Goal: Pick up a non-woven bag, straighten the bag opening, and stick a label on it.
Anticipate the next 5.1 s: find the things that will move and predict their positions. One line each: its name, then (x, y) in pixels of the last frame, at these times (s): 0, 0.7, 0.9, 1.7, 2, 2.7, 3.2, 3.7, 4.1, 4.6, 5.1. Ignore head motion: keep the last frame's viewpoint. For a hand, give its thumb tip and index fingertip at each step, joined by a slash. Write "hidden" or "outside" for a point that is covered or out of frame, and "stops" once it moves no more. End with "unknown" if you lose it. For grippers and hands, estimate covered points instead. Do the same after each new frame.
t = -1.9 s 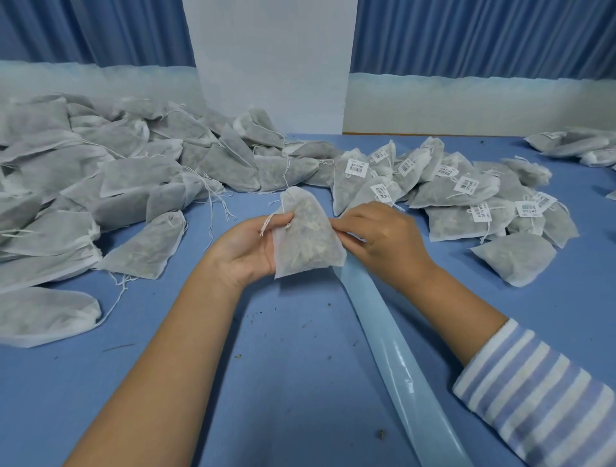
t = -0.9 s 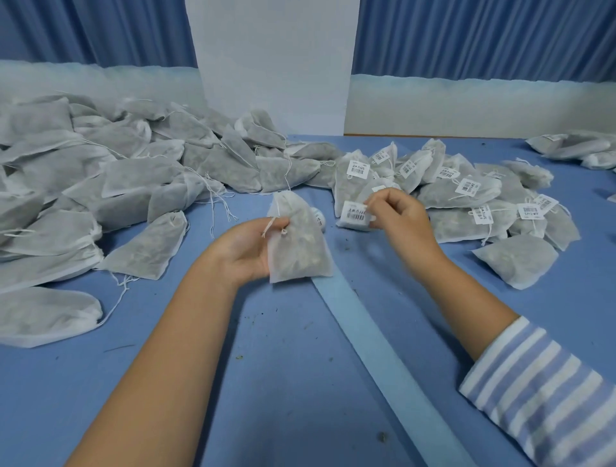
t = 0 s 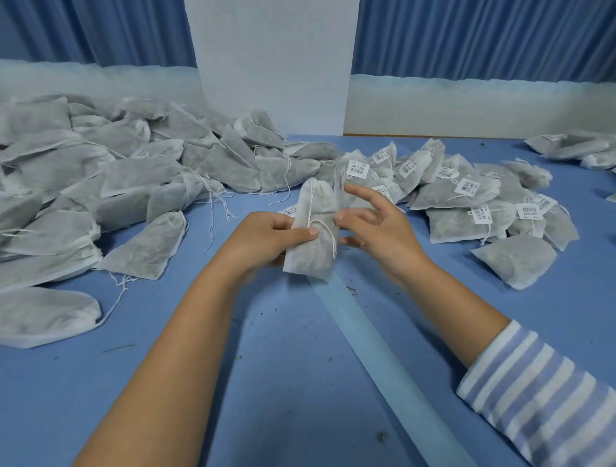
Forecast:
white non-woven drawstring bag: (314, 232) (319, 242) (322, 243) (326, 238) (330, 239) (350, 212) (356, 202) (360, 195) stops
white non-woven drawstring bag: (148, 248) (148, 248) (148, 248) (148, 248) (148, 248) (148, 248) (140, 245) (250, 232) (279, 231) (274, 265) (263, 273)
white barcode label: (338, 218) (323, 230) (323, 228) (323, 220) (325, 225) (348, 204) (357, 194) stops
left hand: (316, 232)/(307, 240) (324, 238)/(320, 236) (327, 246)/(325, 235) (313, 208)/(325, 221) (318, 213)/(331, 225) (242, 220)/(252, 225) (196, 245)/(176, 223) (262, 233)/(250, 234) (287, 221)/(292, 223) (297, 223)/(291, 227) (293, 227)/(280, 231)
right hand: (334, 215)/(342, 186) (327, 222)/(328, 226) (325, 223)/(331, 225) (333, 205)/(320, 215) (331, 222)/(320, 220) (349, 232)/(347, 213) (345, 232)/(349, 208) (346, 232)/(340, 220) (327, 222)/(321, 220) (298, 245)/(306, 229) (319, 239)/(319, 240)

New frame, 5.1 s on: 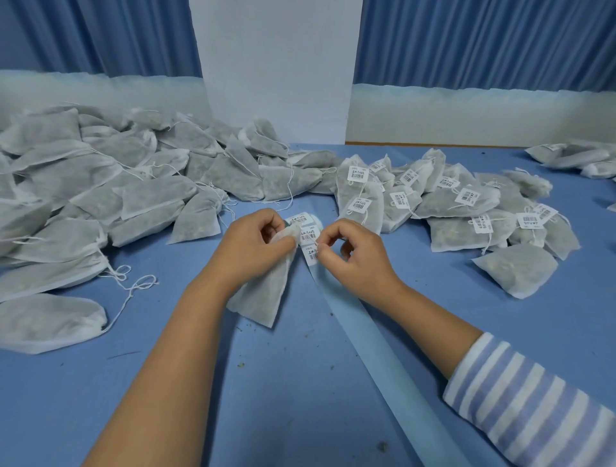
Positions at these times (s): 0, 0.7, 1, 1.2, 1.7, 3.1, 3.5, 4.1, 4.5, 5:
white non-woven drawstring bag: (267, 282) (241, 292) (246, 293) (250, 295) (251, 294) (259, 304) (265, 303) (270, 310) (270, 304) (268, 309)
left hand: (296, 236)/(283, 240) (282, 234)/(292, 247) (298, 241)/(305, 244) (301, 243)/(317, 237) (303, 248)/(288, 242) (314, 245)/(322, 253) (319, 239)/(333, 246) (308, 239)/(319, 251) (321, 239)/(317, 244) (315, 245)/(310, 253)
right hand: (321, 248)/(321, 249) (344, 223)/(345, 219) (338, 231)/(332, 216) (313, 247)/(309, 227) (318, 240)/(318, 243) (322, 236)/(317, 238) (319, 234)/(315, 223) (314, 247)/(309, 248) (323, 248)/(325, 246) (321, 246)/(313, 244)

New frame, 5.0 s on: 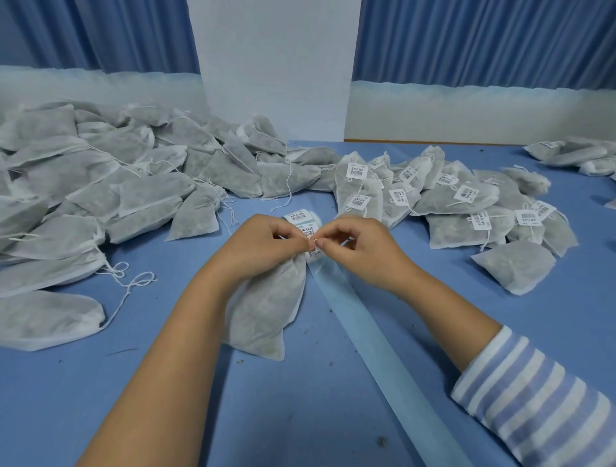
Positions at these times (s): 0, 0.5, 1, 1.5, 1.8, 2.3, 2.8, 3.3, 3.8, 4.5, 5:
white non-woven drawstring bag: (268, 305) (266, 305) (273, 303) (273, 303) (265, 301) (266, 312) (272, 312) (275, 318) (284, 310) (293, 277) (301, 243)
left hand: (314, 242)/(309, 250) (309, 239)/(310, 245) (308, 233)/(312, 244) (312, 233)/(312, 242) (312, 235)/(313, 239) (321, 250)/(321, 256) (326, 243)/(323, 255) (337, 252)/(332, 259) (301, 258)/(302, 266) (287, 217)/(277, 233) (276, 192)/(287, 206)
right hand: (320, 243)/(312, 241) (318, 241)/(316, 247) (326, 240)/(319, 237) (311, 243)/(313, 236) (318, 235)/(316, 234) (327, 226)/(324, 228) (347, 207)/(344, 212) (345, 213)/(344, 217) (350, 197)/(351, 202) (320, 220)/(319, 222) (309, 235)/(306, 236)

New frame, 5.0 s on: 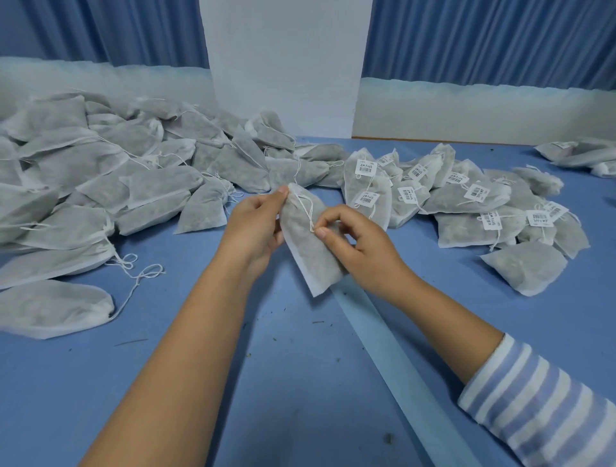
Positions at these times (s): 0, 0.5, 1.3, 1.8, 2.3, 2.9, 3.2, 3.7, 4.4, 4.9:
white non-woven drawstring bag: (310, 239) (299, 233) (301, 223) (286, 206) (296, 211) (309, 220) (304, 226) (295, 231) (312, 237) (308, 251)
blue label backing strip: (378, 342) (378, 342) (378, 339) (379, 339) (379, 341) (379, 341) (377, 341) (366, 340) stops
white barcode label: hidden hidden (322, 239) (320, 241) (320, 253) (322, 253) (327, 250) (356, 212) (342, 219) (331, 234)
left hand: (286, 187)/(297, 201) (296, 213)/(294, 223) (295, 216)/(308, 228) (284, 230)/(310, 237) (289, 234)/(314, 246) (294, 222)/(312, 239) (288, 221)/(301, 232) (289, 199)/(292, 218) (318, 231)/(317, 233) (315, 243)/(315, 242)
right hand: (318, 230)/(315, 231) (336, 229)/(339, 231) (330, 246)/(325, 225) (324, 239)/(320, 227) (326, 251)/(318, 240) (328, 248)/(323, 244) (331, 250)/(332, 248) (350, 222)/(345, 194) (340, 213)/(356, 179) (337, 222)/(336, 226)

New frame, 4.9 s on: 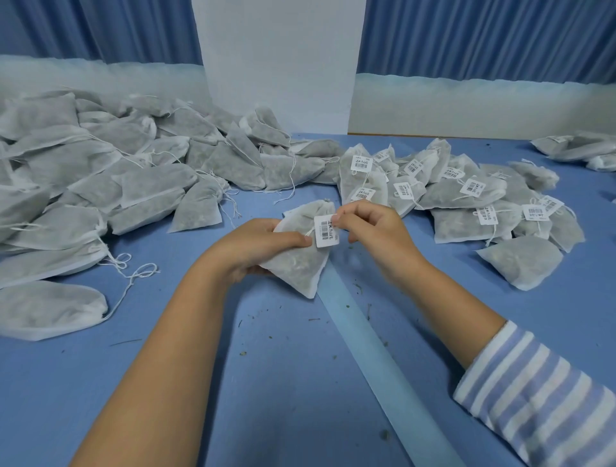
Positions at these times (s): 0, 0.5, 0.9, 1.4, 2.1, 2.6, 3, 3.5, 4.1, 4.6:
white non-woven drawstring bag: (303, 248) (312, 258) (313, 250) (317, 237) (319, 228) (340, 189) (358, 189) stops
white non-woven drawstring bag: (199, 205) (199, 205) (199, 205) (199, 205) (199, 205) (199, 205) (199, 205) (200, 203) (225, 202) (268, 225)
white barcode label: (326, 231) (324, 235) (322, 227) (324, 214) (324, 211) (341, 179) (360, 184) stops
left hand: (311, 240)/(310, 239) (321, 250)/(322, 250) (315, 218)/(318, 234) (312, 210)/(318, 220) (314, 205)/(322, 220) (283, 188)/(301, 209) (265, 210)/(270, 210) (233, 230)/(205, 212) (227, 223)/(225, 224) (253, 214)/(268, 207)
right hand: (332, 219)/(331, 223) (323, 229)/(330, 224) (323, 216)/(336, 193) (321, 219)/(316, 213) (324, 217)/(319, 206) (351, 207)/(346, 201) (358, 219)/(354, 201) (353, 224)/(347, 208) (347, 226)/(338, 224) (326, 218)/(319, 196)

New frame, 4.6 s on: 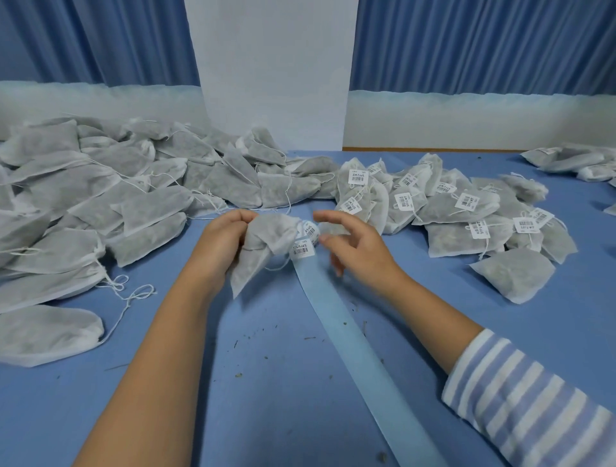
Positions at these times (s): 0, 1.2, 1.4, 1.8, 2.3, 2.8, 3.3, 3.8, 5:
white non-woven drawstring bag: (262, 246) (269, 285) (277, 283) (267, 293) (272, 291) (269, 292) stops
left hand: (248, 234)/(263, 226) (302, 260)/(309, 263) (314, 243)/(321, 240) (299, 249)/(309, 244) (312, 239)/(317, 247) (306, 243)/(307, 247) (312, 259)/(305, 272) (301, 252)/(306, 255) (301, 244)/(308, 258)
right hand: (319, 236)/(313, 216) (324, 230)/(324, 232) (319, 235)/(317, 231) (320, 239)/(315, 234) (317, 244)/(312, 243) (319, 247)/(320, 250) (309, 260)/(294, 245) (314, 259)/(306, 261) (305, 255)/(307, 249)

